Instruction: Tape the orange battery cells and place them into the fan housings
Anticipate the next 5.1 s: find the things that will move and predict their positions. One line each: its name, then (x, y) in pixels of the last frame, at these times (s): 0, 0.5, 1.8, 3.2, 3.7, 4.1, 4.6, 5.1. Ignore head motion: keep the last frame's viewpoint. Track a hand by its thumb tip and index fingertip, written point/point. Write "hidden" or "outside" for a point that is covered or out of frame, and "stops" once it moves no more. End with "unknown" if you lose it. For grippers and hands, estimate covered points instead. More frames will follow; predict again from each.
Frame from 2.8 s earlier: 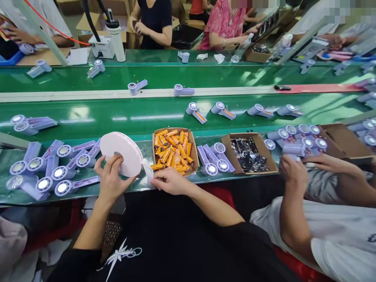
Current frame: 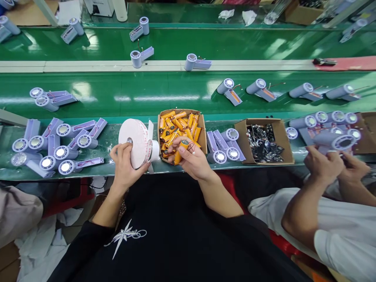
white tape roll: (135, 143) (134, 145) (155, 133) (147, 144) (136, 150) stops
purple fan housing: (91, 136) (91, 136) (91, 136) (91, 136) (93, 136) (147, 101) (150, 98) (155, 97)
orange battery cell: (179, 154) (177, 144) (175, 134) (179, 126) (207, 135) (184, 90) (155, 93) (164, 91)
left hand: (147, 161)/(135, 147) (149, 163)/(138, 148) (164, 159)/(158, 167) (154, 160)/(150, 146) (98, 143)/(100, 141) (144, 108)/(148, 106) (149, 98)/(150, 98) (155, 99)/(156, 98)
right hand: (178, 148)/(172, 144) (168, 144)/(173, 130) (172, 129)/(180, 125) (184, 126)/(196, 115) (205, 146)/(218, 131) (183, 112)/(194, 94) (159, 100)/(154, 92) (166, 99)/(161, 92)

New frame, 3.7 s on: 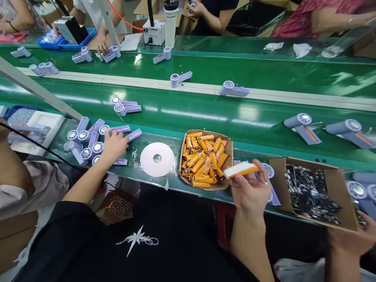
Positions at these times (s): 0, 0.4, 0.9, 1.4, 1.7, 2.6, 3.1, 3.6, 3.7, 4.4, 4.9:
white tape roll: (157, 159) (157, 159) (157, 159) (157, 159) (157, 159) (154, 151) (161, 151) (142, 149) (152, 150) (172, 161) (174, 167)
purple fan housing: (126, 139) (179, 117) (182, 115) (187, 116) (189, 115) (229, 124) stops
orange battery cell: (242, 170) (226, 125) (190, 113) (198, 112) (195, 117) (237, 128) stops
left hand: (127, 145)/(129, 144) (173, 123)/(177, 121) (181, 114)/(181, 114) (185, 116)/(186, 115) (189, 115)/(188, 114) (151, 172)/(156, 158) (152, 165)/(161, 159) (154, 170)/(145, 149) (157, 173)/(152, 151) (166, 184)/(172, 162) (166, 189)/(175, 166)
right hand: (232, 177)/(250, 165) (216, 137)/(230, 123) (190, 118)/(186, 111) (196, 118)/(193, 111) (197, 121)/(192, 116) (186, 188)/(184, 177) (170, 193)/(173, 189) (190, 188)/(187, 181) (197, 183)/(193, 175) (215, 160)/(214, 154) (212, 181)/(206, 180)

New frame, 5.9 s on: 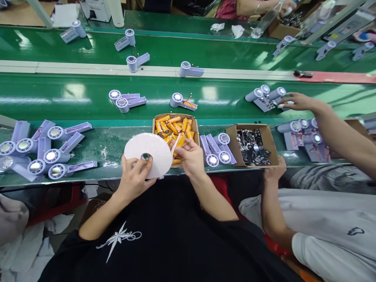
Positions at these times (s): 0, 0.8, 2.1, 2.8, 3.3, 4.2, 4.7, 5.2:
white tape roll: (147, 157) (129, 148) (129, 148) (129, 148) (133, 138) (144, 141) (142, 142) (114, 144)
purple fan housing: (129, 103) (134, 100) (146, 103) (182, 105) (209, 100) stops
orange battery cell: (179, 145) (195, 130) (152, 102) (189, 108) (221, 96) stops
orange battery cell: hidden hidden hidden hidden hidden (187, 142) (178, 141) (210, 131)
left hand: (152, 175)/(155, 160) (137, 108)/(140, 107) (149, 102)/(150, 103) (134, 153)/(137, 141) (134, 155)/(129, 142) (135, 159)/(144, 146) (143, 163)/(151, 148) (138, 137)/(139, 129)
right hand: (182, 139)/(187, 131) (189, 141)/(198, 127) (156, 111)/(153, 104) (188, 111)/(184, 107) (143, 182)/(149, 185) (182, 146)/(180, 140) (178, 137)/(174, 132) (209, 133)/(216, 126)

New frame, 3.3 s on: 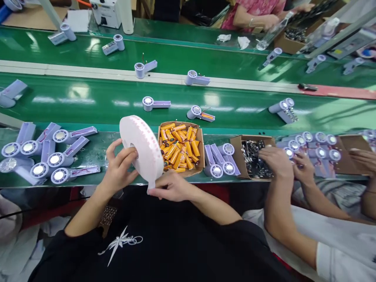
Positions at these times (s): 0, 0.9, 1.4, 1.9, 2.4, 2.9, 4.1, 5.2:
white tape roll: (141, 149) (151, 151) (151, 154) (122, 153) (124, 156) (124, 156) (121, 157) hidden
purple fan housing: (154, 103) (154, 103) (154, 103) (154, 103) (168, 107) hidden (184, 108) (214, 113)
orange battery cell: hidden (196, 156) (189, 155) (219, 145) (224, 149) (182, 102) (193, 113) (221, 117)
left hand: (139, 163)/(136, 152) (139, 167)/(150, 155) (147, 172)/(157, 158) (143, 144)/(144, 136) (165, 112)/(167, 110) unknown
right hand: (148, 193)/(153, 195) (189, 158)/(186, 150) (186, 149)/(180, 143) (217, 146)/(223, 138) (219, 149)/(226, 140) (178, 107)/(176, 98) (188, 115)/(184, 111) (173, 158)/(167, 155)

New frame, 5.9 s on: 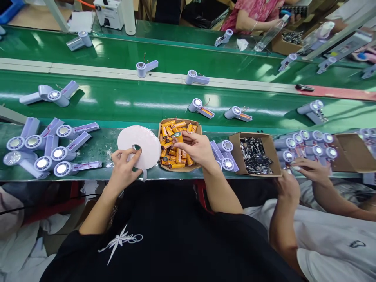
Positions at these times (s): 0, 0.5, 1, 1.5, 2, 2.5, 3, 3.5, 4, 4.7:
white tape roll: (139, 147) (138, 143) (140, 147) (131, 151) (131, 151) (131, 151) (131, 151) (131, 151) (143, 143) (152, 147)
purple fan housing: (74, 168) (74, 168) (74, 168) (76, 168) (128, 118) (148, 107) (154, 109) (165, 107) stops
orange battery cell: (179, 141) (171, 146) (178, 140) (186, 143) (185, 147) (174, 109) (159, 111) (173, 110) stops
left hand: (137, 165)/(141, 151) (137, 163)/(143, 147) (151, 165)/(145, 149) (109, 167)/(106, 156) (128, 125)/(130, 123) (150, 110)/(151, 109) (157, 106)/(157, 106) (147, 132)/(147, 117) (137, 159)/(140, 149) (150, 165)/(151, 149)
right hand: (169, 145)/(170, 137) (163, 149)/(163, 139) (167, 141)/(168, 133) (198, 146)/(207, 133) (183, 154)/(189, 141) (169, 117)/(174, 109) (161, 116)/(159, 111) (178, 122)/(173, 117) (157, 182)/(155, 178) (183, 149)/(186, 141)

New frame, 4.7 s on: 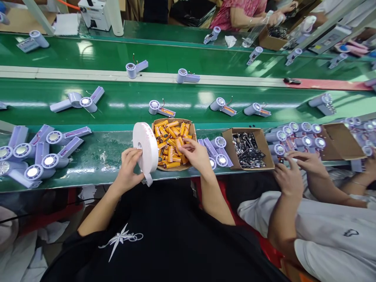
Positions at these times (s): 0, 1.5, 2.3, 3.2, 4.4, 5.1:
white tape roll: (145, 148) (146, 152) (120, 153) (120, 153) (128, 143) (141, 144)
purple fan housing: (92, 100) (92, 100) (110, 98) (131, 109) (144, 105) (144, 105)
orange battery cell: (180, 145) (182, 147) (218, 140) (134, 102) (152, 107) (152, 107)
left hand: (145, 166)/(143, 151) (152, 172)/(154, 156) (122, 108)/(116, 103) (130, 104)/(132, 106) (133, 162)/(126, 150) (140, 163)/(140, 150)
right hand: (177, 148)/(180, 140) (178, 149)/(184, 136) (216, 145)/(223, 136) (138, 110)/(134, 102) (148, 181)/(147, 176) (166, 151)/(170, 146)

